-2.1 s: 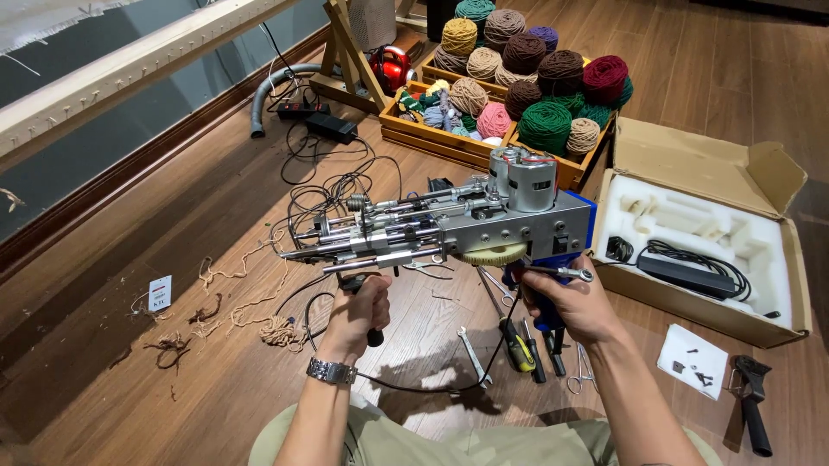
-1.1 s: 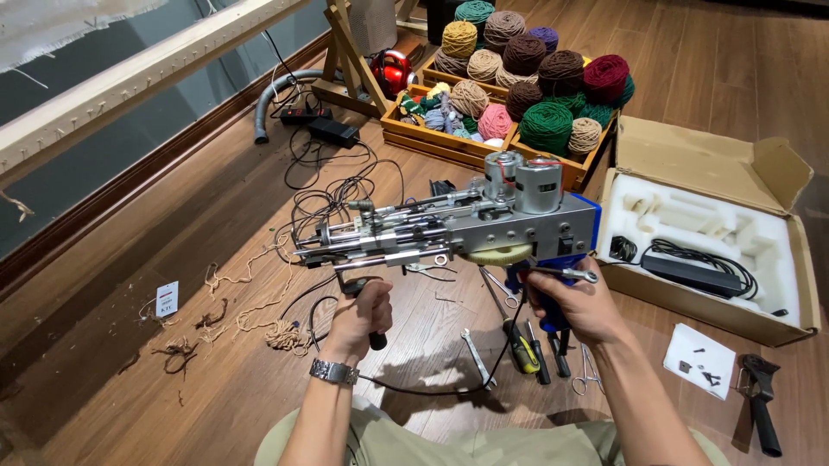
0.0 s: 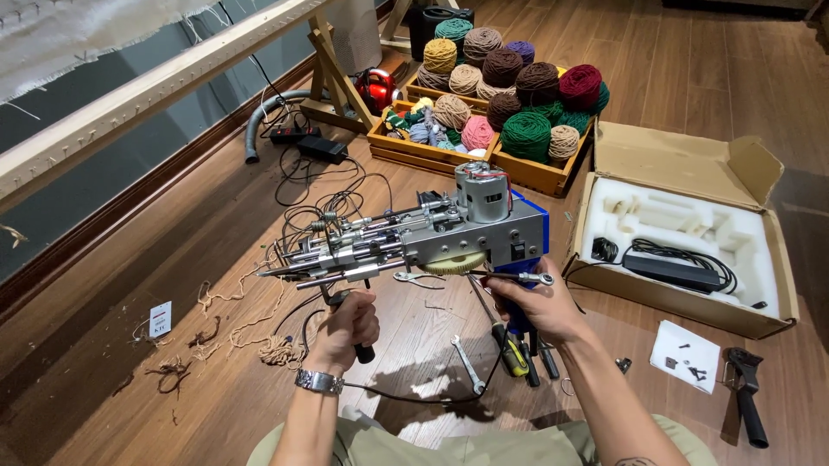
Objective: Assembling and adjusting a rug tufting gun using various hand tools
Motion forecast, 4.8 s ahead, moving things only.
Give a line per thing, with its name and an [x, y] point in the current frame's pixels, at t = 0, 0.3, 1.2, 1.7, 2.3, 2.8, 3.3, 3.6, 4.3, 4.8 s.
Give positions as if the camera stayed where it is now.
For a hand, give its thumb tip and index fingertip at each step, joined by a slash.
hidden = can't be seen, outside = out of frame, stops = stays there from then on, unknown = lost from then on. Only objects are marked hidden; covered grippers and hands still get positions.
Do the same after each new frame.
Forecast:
tufting gun with blue grip and black front handle: [389, 220] [387, 220] [393, 218] [394, 220] [388, 232] [396, 237] [408, 241] [407, 246] [393, 251] [368, 249]
tufting gun with blue grip and cream gear, no front handle: [453, 243] [455, 243] [471, 247] [491, 245] [568, 240] [645, 243] [650, 253] stops
left hand: [374, 300]/[352, 316] [373, 300]/[350, 315] [369, 299]/[347, 315] [366, 292]/[342, 312] [367, 295]/[345, 313] [371, 298]/[350, 312] [378, 301]/[359, 312] [379, 304]/[359, 314] [366, 305]/[358, 319] [342, 301]/[335, 314]
right hand: [490, 286]/[496, 282] [492, 285]/[496, 279] [501, 289]/[504, 282] [515, 286]/[517, 282] [585, 282]/[584, 291] [639, 283]/[650, 289] [652, 276]/[664, 282] [657, 274]/[657, 288] [495, 302]/[497, 297] [453, 312]/[458, 312]

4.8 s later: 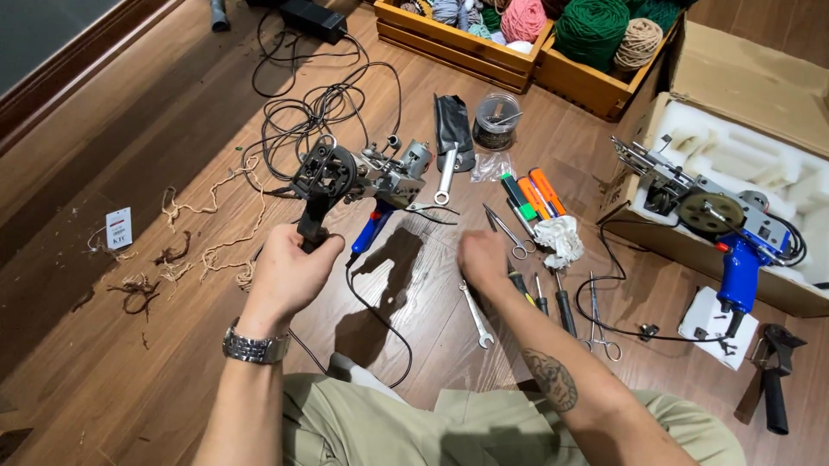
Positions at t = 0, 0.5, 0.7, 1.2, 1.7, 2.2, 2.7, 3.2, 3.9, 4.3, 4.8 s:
tufting gun with blue grip and black front handle: [372, 181] [344, 205] [336, 206] [352, 195] [400, 187] [451, 191] [457, 171] [416, 181] [439, 197] [442, 193] [450, 192]
small metal pliers: [429, 212] [420, 204] [420, 207] [462, 147] [466, 147] [466, 147] [466, 147] [466, 147] hidden hidden hidden
left hand: [333, 249]/[324, 268] [295, 259]/[274, 280] [290, 260]/[271, 279] [307, 246]/[289, 263] [372, 225]/[354, 238] [429, 209]/[408, 221] [408, 207]/[390, 218] [370, 198]/[352, 212] [411, 204]/[391, 214] [414, 203]/[389, 203] [416, 196]/[392, 201]
right hand: [462, 249]/[468, 249] [436, 224]/[447, 212] [429, 238]/[451, 228] [447, 168]/[462, 164] [471, 229]/[459, 202] [554, 254]/[547, 236] [496, 213]/[470, 209] [436, 231]/[433, 232] [412, 258]/[426, 259] [383, 368]/[381, 355] [361, 290]/[356, 278]

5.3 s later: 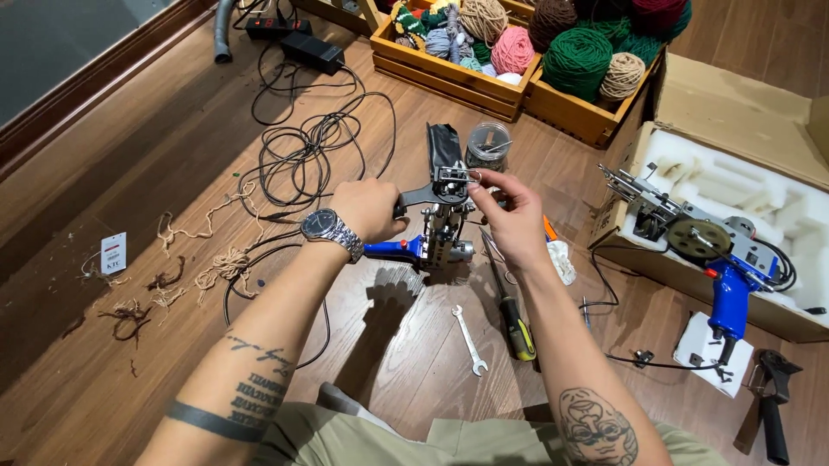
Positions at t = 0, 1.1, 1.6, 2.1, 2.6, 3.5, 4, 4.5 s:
tufting gun with blue grip and black front handle: [444, 223] [445, 221] [443, 216] [442, 216] [441, 229] [461, 243] stops
tufting gun with blue grip and cream gear, no front handle: [702, 238] [702, 238] [702, 238] [702, 238] [702, 238] [720, 244] [758, 234] [614, 263]
left hand: [409, 226]/[389, 215] [450, 220]/[425, 185] [446, 222]/[422, 191] [448, 221]/[424, 189] [438, 222]/[411, 180] [480, 320]/[458, 342] [523, 337]/[511, 338] [642, 328]/[609, 301]
right hand: [469, 188]/[473, 170] [452, 167]/[448, 162] [444, 177]/[441, 169] [433, 149]/[451, 157] [480, 151]/[481, 133] [705, 263]/[707, 290] [702, 282]/[709, 294] [580, 304]/[590, 311]

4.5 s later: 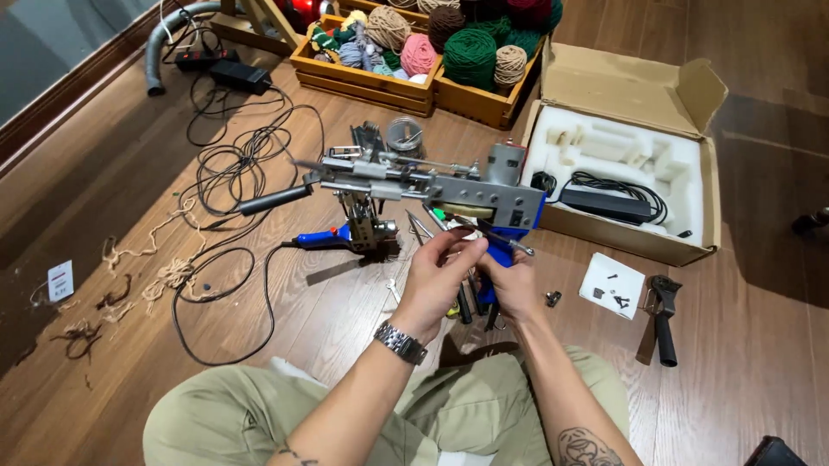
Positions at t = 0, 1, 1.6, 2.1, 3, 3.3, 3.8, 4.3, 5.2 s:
tufting gun with blue grip and cream gear, no front handle: [460, 195] [441, 224] [301, 303] [296, 322] [378, 291] [385, 270] [385, 277] [382, 293] [410, 299]
left hand: [485, 240]/[474, 232] [434, 234]/[434, 221] [319, 277]/[326, 269] [308, 285]/[304, 287] [334, 264]/[356, 233] [393, 273]/[389, 241] [416, 282]/[397, 259] [438, 294]/[418, 276] [401, 278]/[411, 281]
right hand: [469, 247]/[480, 252] [457, 272]/[467, 272] [408, 319]/[418, 316] [393, 356]/[404, 352] [427, 353]/[432, 355] [436, 340]/[438, 344] [443, 358]/[451, 397] [400, 268]/[405, 254] [431, 254]/[434, 248]

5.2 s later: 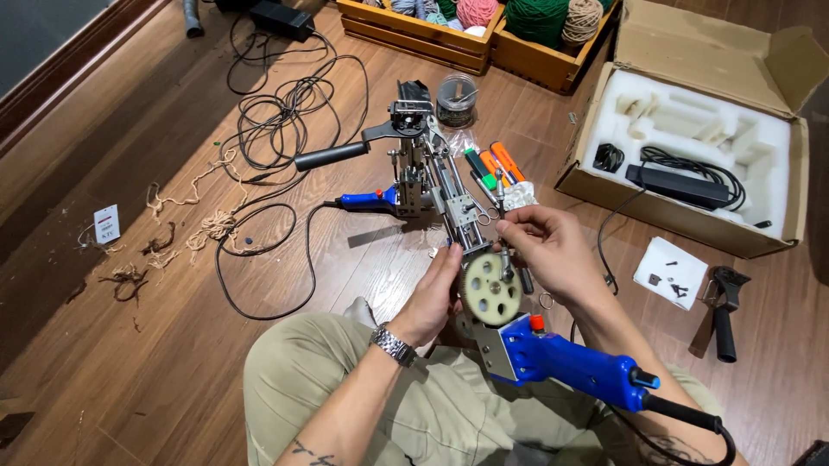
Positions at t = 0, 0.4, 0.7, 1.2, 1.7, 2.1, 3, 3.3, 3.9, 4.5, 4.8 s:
tufting gun with blue grip and cream gear, no front handle: [484, 276] [474, 279] [475, 285] [461, 271] [455, 277] [458, 280] [467, 281] stops
left hand: [457, 250]/[460, 253] [454, 243]/[478, 263] [458, 242]/[473, 267] [445, 232]/[456, 252] [457, 239]/[453, 259] [459, 236]/[451, 253] [462, 251]/[448, 258] [465, 250]/[452, 257] [462, 254]/[450, 259] [468, 252]/[456, 257] [468, 250]/[461, 253]
right hand: [496, 227]/[498, 221] [497, 228]/[500, 227] [500, 242]/[504, 241] [513, 237]/[504, 266] [456, 313]/[472, 271] [460, 301]/[476, 263] [466, 284]/[482, 290] [477, 320]/[473, 262] [472, 312]/[477, 265] [474, 285]/[492, 292] [503, 290]/[490, 288]

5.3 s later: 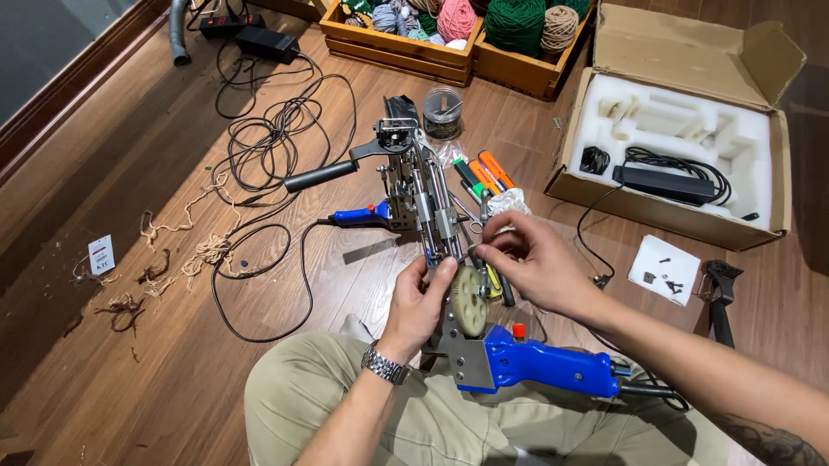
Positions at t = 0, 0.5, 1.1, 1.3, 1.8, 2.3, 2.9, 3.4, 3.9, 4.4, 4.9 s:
tufting gun with blue grip and cream gear, no front handle: [462, 295] [465, 297] [466, 295] [468, 297] [477, 305] [483, 299] [475, 290] stops
left hand: [455, 258]/[456, 267] [461, 260]/[462, 267] [458, 261]/[459, 268] [457, 264]/[456, 271] [484, 278]/[470, 269] [481, 277]/[476, 262] [471, 273]/[462, 250] [469, 270]/[460, 248] [474, 277]/[460, 248] [469, 275]/[455, 244] [466, 271]/[454, 241]
right hand: [479, 253]/[479, 233] [478, 252]/[478, 243] [483, 249]/[481, 244] [477, 260]/[480, 245] [465, 248]/[493, 219] [466, 233]/[499, 205] [480, 308]/[491, 239] [482, 296]/[479, 261] [482, 268]/[496, 300] [483, 297]/[482, 296] [484, 325]/[477, 253]

